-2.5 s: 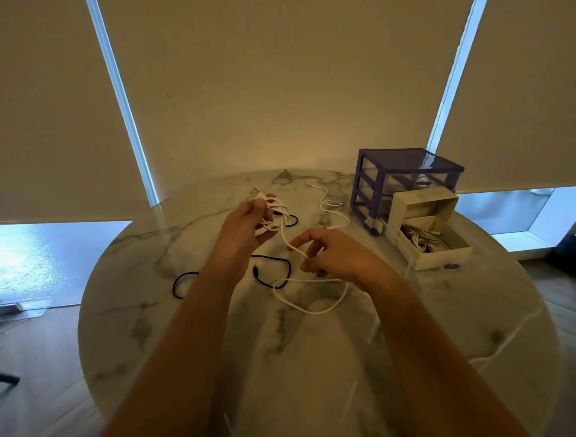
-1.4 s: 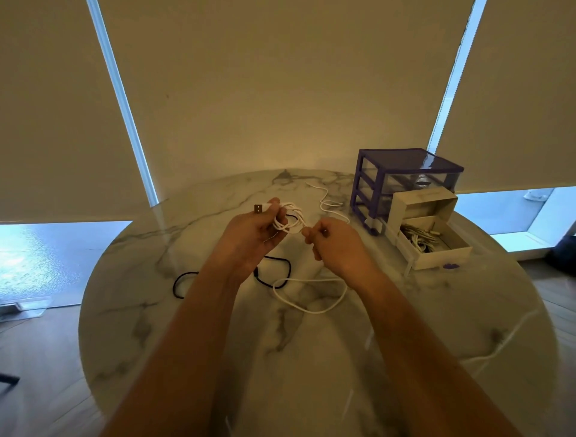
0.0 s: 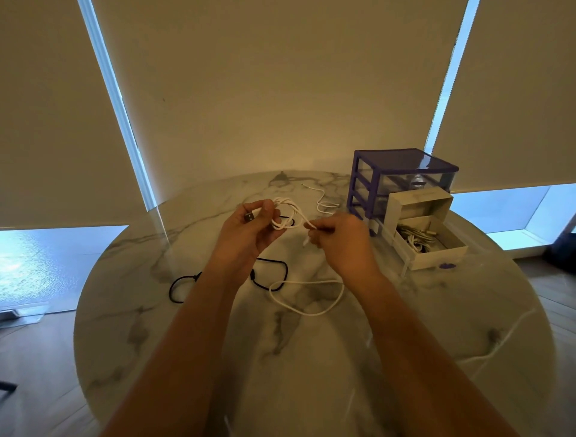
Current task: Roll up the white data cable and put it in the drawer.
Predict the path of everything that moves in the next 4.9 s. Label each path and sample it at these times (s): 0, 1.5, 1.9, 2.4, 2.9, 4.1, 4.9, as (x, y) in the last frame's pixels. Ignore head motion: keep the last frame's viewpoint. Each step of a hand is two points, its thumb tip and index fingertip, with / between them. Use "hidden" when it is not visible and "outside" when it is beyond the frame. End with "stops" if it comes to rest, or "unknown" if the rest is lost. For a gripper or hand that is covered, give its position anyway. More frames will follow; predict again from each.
white data cable: (285, 214) (295, 212) (290, 207) (294, 232) (283, 225) (275, 232) (273, 232)
left hand: (269, 204)/(273, 204) (277, 203)/(281, 202) (273, 202)/(279, 200) (297, 212)/(299, 223) (272, 200)/(281, 223) (273, 207)/(275, 225) (272, 208)/(275, 223)
right hand: (314, 232)/(306, 223) (310, 210)/(303, 202) (299, 214)/(284, 199) (290, 230)/(281, 227) (281, 252)/(281, 238) (284, 243)/(284, 233) (286, 238)/(287, 232)

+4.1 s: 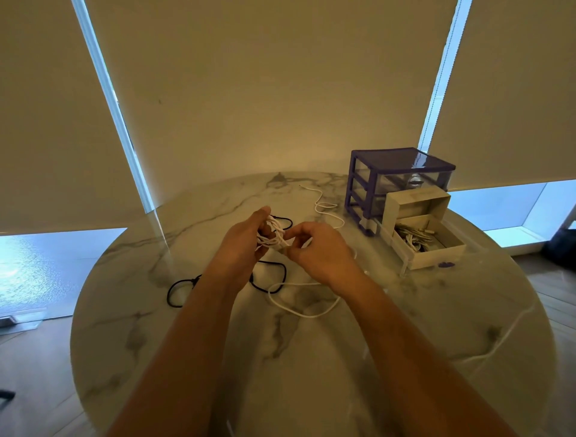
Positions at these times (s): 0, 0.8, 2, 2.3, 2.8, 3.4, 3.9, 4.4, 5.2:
white data cable: (273, 234) (271, 234) (285, 228) (289, 230) (378, 227) (427, 219) (421, 234) stops
white data cable: (320, 308) (320, 308) (320, 308) (320, 308) (320, 308) (320, 308) (320, 308) (320, 308) (331, 285)
left hand: (270, 209)/(272, 227) (269, 210)/(272, 225) (274, 213)/(287, 224) (275, 212)/(289, 223) (359, 217)/(361, 226) (417, 240)/(387, 222) (418, 241)/(388, 224) (382, 229)/(378, 228) (294, 262)/(301, 258)
right hand: (282, 245)/(282, 234) (284, 240)/(285, 234) (294, 230)/(293, 226) (299, 228)/(298, 225) (389, 222)/(390, 223) (434, 212)/(451, 223) (441, 223)/(455, 228) (436, 218)/(436, 219) (333, 241)/(332, 252)

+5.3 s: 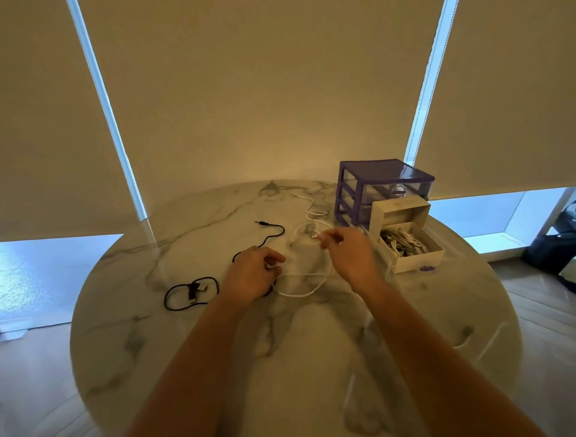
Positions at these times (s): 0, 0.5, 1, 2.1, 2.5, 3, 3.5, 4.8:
white data cable: (312, 270) (300, 261) (294, 254) (296, 267) (285, 245) (276, 265) (277, 230) (287, 241)
left hand: (280, 267)/(284, 260) (260, 238)/(255, 238) (241, 217)/(260, 220) (279, 238)/(296, 248) (241, 225)/(237, 229) (215, 215)/(224, 213) (258, 219)/(264, 223) (269, 233)/(271, 253)
right hand: (325, 233)/(320, 239) (311, 226)/(303, 226) (307, 240)/(300, 239) (288, 225)/(298, 230) (291, 250)/(284, 236) (309, 260)/(299, 255) (281, 238)/(281, 215) (293, 235)/(284, 234)

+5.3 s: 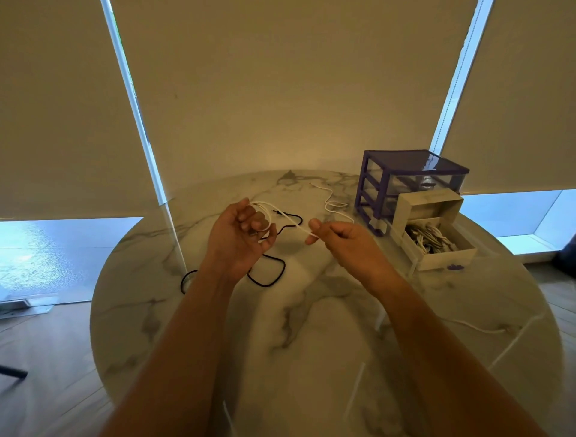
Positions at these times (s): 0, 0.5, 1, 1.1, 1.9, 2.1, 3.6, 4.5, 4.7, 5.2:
white data cable: (275, 217) (267, 222) (281, 230) (282, 232) (293, 219) (275, 215) (299, 228) (297, 239) stops
left hand: (250, 200)/(241, 220) (246, 196)/(257, 190) (275, 206)/(290, 209) (278, 208)/(293, 211) (278, 206)/(273, 223) (259, 206)/(256, 214) (291, 224)/(300, 244) (292, 220)/(284, 234) (293, 222)/(287, 236) (289, 218)/(287, 237)
right hand: (315, 220)/(307, 239) (294, 240)/(288, 242) (308, 232)/(317, 251) (313, 233)/(313, 247) (313, 218)/(301, 224) (307, 224)/(303, 230) (327, 207)/(316, 207) (303, 229)/(295, 226) (304, 229)/(297, 229) (305, 224)/(294, 241)

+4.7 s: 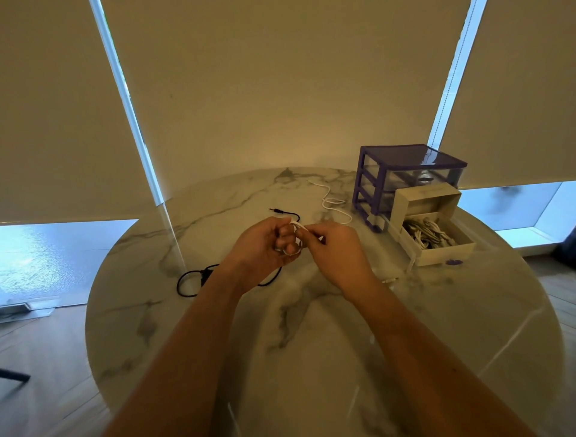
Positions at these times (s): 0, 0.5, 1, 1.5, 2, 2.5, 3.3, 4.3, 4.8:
white data cable: (293, 238) (291, 235) (295, 237) (300, 229) (308, 231) (301, 227) (305, 233) (281, 213) (310, 227)
left hand: (289, 220)/(282, 234) (285, 217)/(283, 235) (285, 219)/(292, 237) (284, 219)/(298, 226) (296, 222)/(302, 220) (296, 222)/(293, 211) (304, 231)/(305, 231) (265, 211)/(274, 207) (297, 223)/(306, 219)
right hand: (300, 227)/(293, 227) (301, 222)/(289, 239) (303, 227)/(297, 245) (311, 216)/(307, 236) (318, 220)/(311, 238) (312, 218)/(307, 237) (315, 217)/(312, 239) (327, 241)/(326, 252) (340, 212)/(324, 211)

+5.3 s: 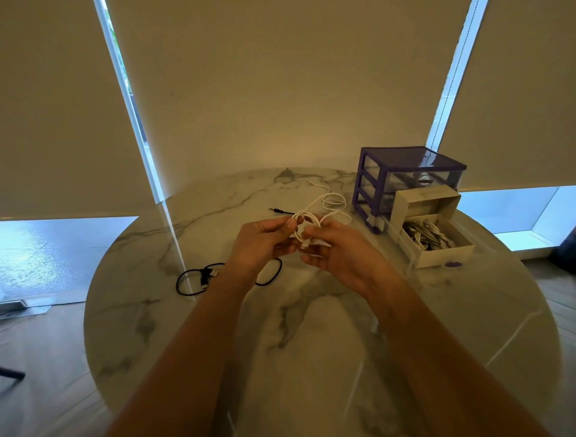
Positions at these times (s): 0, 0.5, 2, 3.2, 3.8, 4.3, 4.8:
white data cable: (308, 225) (272, 207) (304, 218) (286, 221) (305, 233) (288, 226) (282, 226)
left hand: (295, 221)/(302, 216) (259, 204)/(261, 198) (301, 223)/(303, 219) (276, 210)/(282, 213) (297, 222)/(305, 221) (276, 217)/(283, 221) (269, 218)/(280, 221)
right hand: (307, 227)/(297, 222) (315, 258)/(311, 245) (324, 213)/(319, 209) (319, 239)/(315, 238) (316, 225)/(302, 227) (305, 263)/(306, 237) (312, 267)/(302, 253)

